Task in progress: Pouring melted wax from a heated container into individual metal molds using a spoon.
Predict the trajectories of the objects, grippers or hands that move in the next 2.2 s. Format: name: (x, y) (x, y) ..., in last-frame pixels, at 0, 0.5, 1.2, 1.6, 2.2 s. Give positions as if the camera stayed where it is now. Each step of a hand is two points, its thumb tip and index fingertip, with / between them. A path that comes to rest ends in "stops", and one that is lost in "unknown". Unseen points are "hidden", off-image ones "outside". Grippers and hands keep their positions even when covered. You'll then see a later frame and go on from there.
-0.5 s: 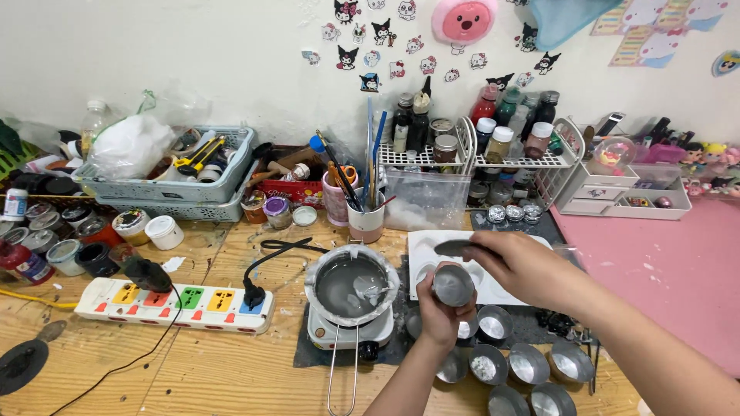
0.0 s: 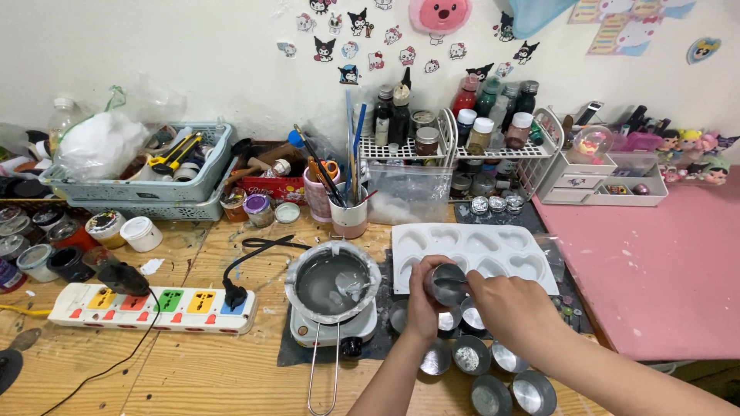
small round metal mold: (446, 284) (438, 288) (437, 294) (447, 299) (444, 293)
left hand: (418, 266)/(446, 264) (413, 267)/(441, 268) (416, 275)/(438, 278) (435, 272)/(451, 282) (431, 269)/(450, 281)
right hand: (482, 298)/(485, 289) (479, 305)/(474, 292) (474, 305)/(465, 296) (482, 311)/(474, 301) (476, 313)/(471, 306)

